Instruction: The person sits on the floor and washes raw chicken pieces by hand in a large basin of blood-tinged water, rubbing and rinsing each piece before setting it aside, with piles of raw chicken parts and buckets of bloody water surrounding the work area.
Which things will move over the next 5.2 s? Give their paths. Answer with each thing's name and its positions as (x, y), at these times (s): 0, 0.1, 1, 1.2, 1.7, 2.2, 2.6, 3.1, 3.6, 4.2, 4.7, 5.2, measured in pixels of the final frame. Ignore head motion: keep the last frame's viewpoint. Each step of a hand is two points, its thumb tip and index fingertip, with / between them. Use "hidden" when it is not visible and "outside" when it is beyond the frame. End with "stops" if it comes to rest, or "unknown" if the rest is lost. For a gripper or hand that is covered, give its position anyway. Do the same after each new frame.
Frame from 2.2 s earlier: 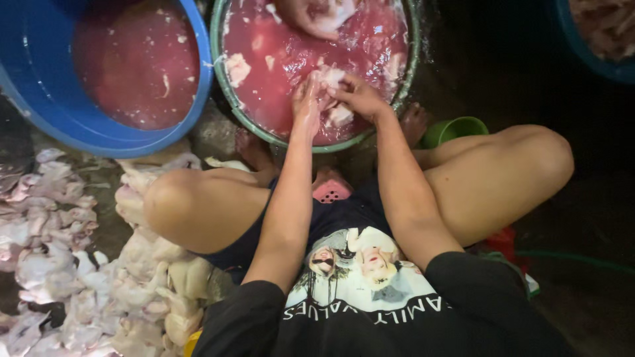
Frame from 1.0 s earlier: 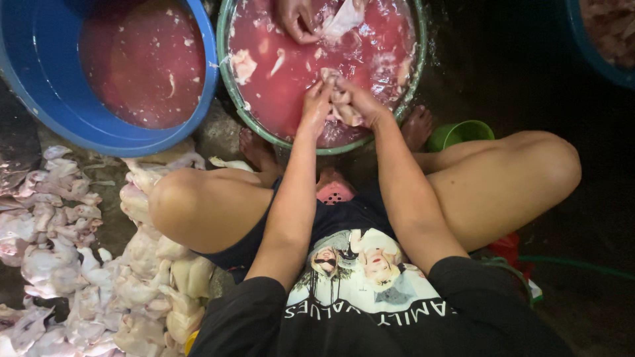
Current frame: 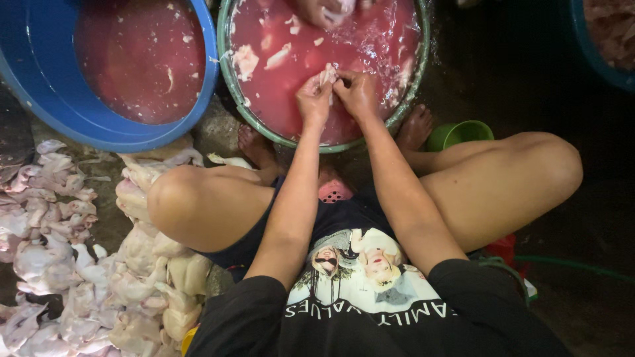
pale raw chicken piece: (328, 78) (331, 75) (344, 89) (333, 102) (337, 116) (351, 93) (340, 99) (346, 105) (368, 100) (376, 89) (356, 92) (344, 81)
left hand: (333, 73)/(331, 63) (335, 71)/(332, 59) (340, 78)/(341, 72) (326, 81)/(335, 87) (339, 104)/(341, 122) (330, 90)/(345, 86) (320, 90)/(326, 83) (287, 90)/(306, 95) (357, 89)/(360, 95) (373, 73)/(369, 68) (350, 77)/(354, 73) (343, 73)/(347, 69)
right hand: (335, 77)/(335, 66) (338, 73)/(339, 62) (375, 61)/(380, 60) (326, 85)/(325, 80) (341, 80)/(343, 79) (344, 83)/(341, 81) (339, 86)/(337, 85) (356, 85)/(354, 85) (387, 73)/(370, 78) (382, 61)/(376, 64) (361, 92)/(363, 68) (346, 72)/(349, 58)

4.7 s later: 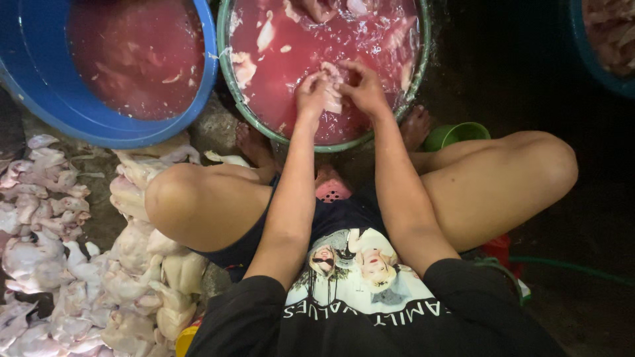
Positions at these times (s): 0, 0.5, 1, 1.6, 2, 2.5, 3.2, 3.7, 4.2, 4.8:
pale raw chicken piece: (331, 86) (320, 76) (334, 86) hidden hidden hidden hidden hidden hidden hidden
pinkish raw chicken piece: hidden hidden hidden hidden hidden (317, 95) (278, 93) (278, 88) (319, 86) (318, 95)
left hand: (326, 72)/(331, 68) (319, 68)/(324, 64) (331, 82)/(338, 88) (329, 111)/(317, 98) (325, 98)/(322, 97) (295, 71)/(296, 77) (254, 71)/(269, 73) (250, 73)/(283, 73) (313, 81)/(323, 78) (286, 81)/(321, 79)
right hand: (335, 86)/(338, 63) (320, 66)/(324, 53) (333, 75)/(344, 58) outside/(610, 2) (347, 53)/(361, 43) (318, 78)/(310, 79) (297, 94)/(294, 95) (301, 81)/(305, 61) (311, 80)/(312, 75) (315, 84)/(314, 83)

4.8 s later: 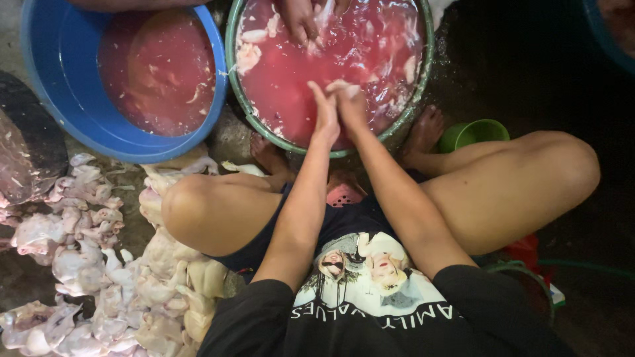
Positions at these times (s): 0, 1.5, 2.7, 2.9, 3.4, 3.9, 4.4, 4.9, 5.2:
small raw chicken piece: hidden hidden (348, 90) (341, 86) (331, 93) (329, 93) (335, 92) (334, 94) (333, 101)
left hand: (310, 78)/(344, 75) (326, 112)/(316, 107) (339, 84)/(332, 75) (339, 81)/(333, 79) (313, 74)/(335, 73) (313, 75)/(333, 87) (321, 79)/(339, 99) (328, 82)/(339, 102) (323, 82)/(336, 97)
right hand: (338, 78)/(336, 78) (577, 49)/(589, 53) (350, 63)/(343, 69) (343, 67)/(343, 63) (328, 90)/(329, 63) (326, 98)/(321, 75) (329, 93)/(325, 78) (335, 79)/(331, 77) (332, 92)/(323, 80)

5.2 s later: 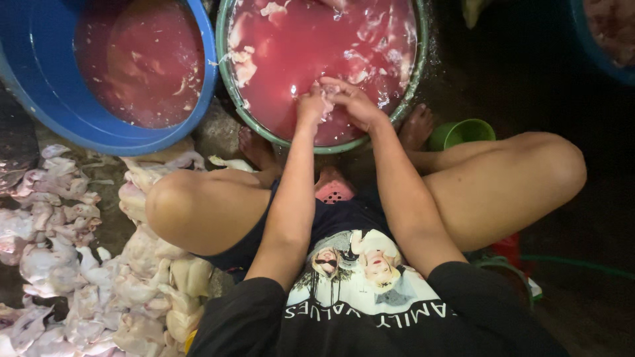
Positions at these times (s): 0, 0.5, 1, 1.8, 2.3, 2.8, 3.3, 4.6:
small raw chicken piece: (327, 98) (330, 95) (322, 97) (387, 40) hidden hidden hidden hidden
raw chicken piece with white skin: hidden hidden hidden hidden (335, 98) (330, 94) (327, 94) (339, 81)
left hand: (317, 79)/(329, 95) (317, 76)/(329, 94) (305, 71)/(315, 79) (330, 91)/(333, 93) (341, 96)/(342, 87) (325, 86)/(334, 87) (325, 82)/(336, 89) (340, 77)/(344, 75)
right hand: (327, 89)/(318, 77) (320, 83)/(316, 80) (315, 94)/(312, 86) (382, 27)/(373, 26) (415, 2)/outside (325, 78)/(316, 72) (324, 87)/(314, 72) outside

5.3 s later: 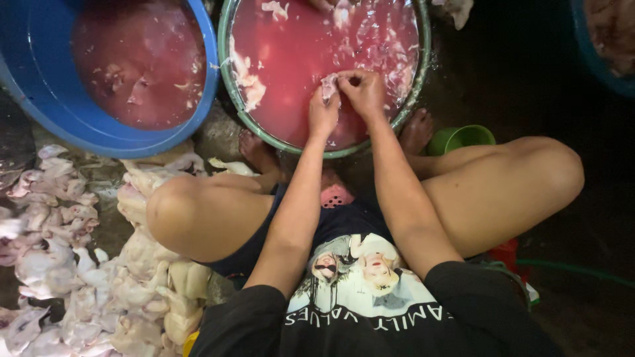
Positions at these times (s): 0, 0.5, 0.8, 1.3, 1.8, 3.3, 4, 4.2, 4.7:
raw chicken piece with white skin: (329, 86) (339, 96) (348, 94) (337, 86) (336, 79) (345, 82) (330, 73) (333, 78) (325, 74)
left hand: (337, 88)/(333, 82) (335, 79)/(345, 98) (339, 85)/(346, 101) (345, 79)/(347, 76) (330, 68)/(339, 74) (339, 71)/(342, 74) (332, 67)/(330, 64) (336, 74)/(333, 75) (328, 69)/(320, 62)
right hand: (337, 74)/(338, 69) (336, 72)/(330, 60) (361, 53)/(362, 61) (341, 68)/(341, 50) (339, 61)/(344, 46) (372, 44)/(363, 45) (341, 46)/(328, 48) (333, 59)/(326, 55) (324, 70)/(321, 46)

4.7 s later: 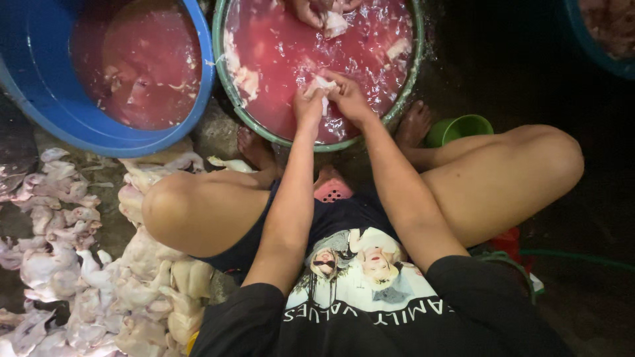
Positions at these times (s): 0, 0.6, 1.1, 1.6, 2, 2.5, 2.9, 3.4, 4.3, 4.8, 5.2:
raw chicken piece with white skin: (320, 88) (340, 93) (322, 106) (324, 108) (334, 103) (326, 102) (336, 97) (328, 86) (310, 89) (329, 97) (322, 81)
left hand: (324, 83)/(316, 76) (337, 88)/(333, 82) (319, 83)/(330, 95) (318, 82)/(330, 94) (330, 88)/(329, 85) (329, 86)/(327, 88) (322, 81)/(322, 83) (317, 80)/(305, 72) (302, 75)/(307, 70) (308, 73)/(321, 82) (310, 64)/(318, 65)
right hand: (319, 87)/(316, 62) (358, 61)/(348, 64) (316, 79)/(314, 76) (319, 79)/(319, 71) (347, 66)/(342, 70) (329, 66)/(331, 75) (377, 50)/(369, 51) (342, 56)/(332, 70) (313, 75)/(316, 65) (376, 50)/(355, 72) (320, 82)/(325, 72)

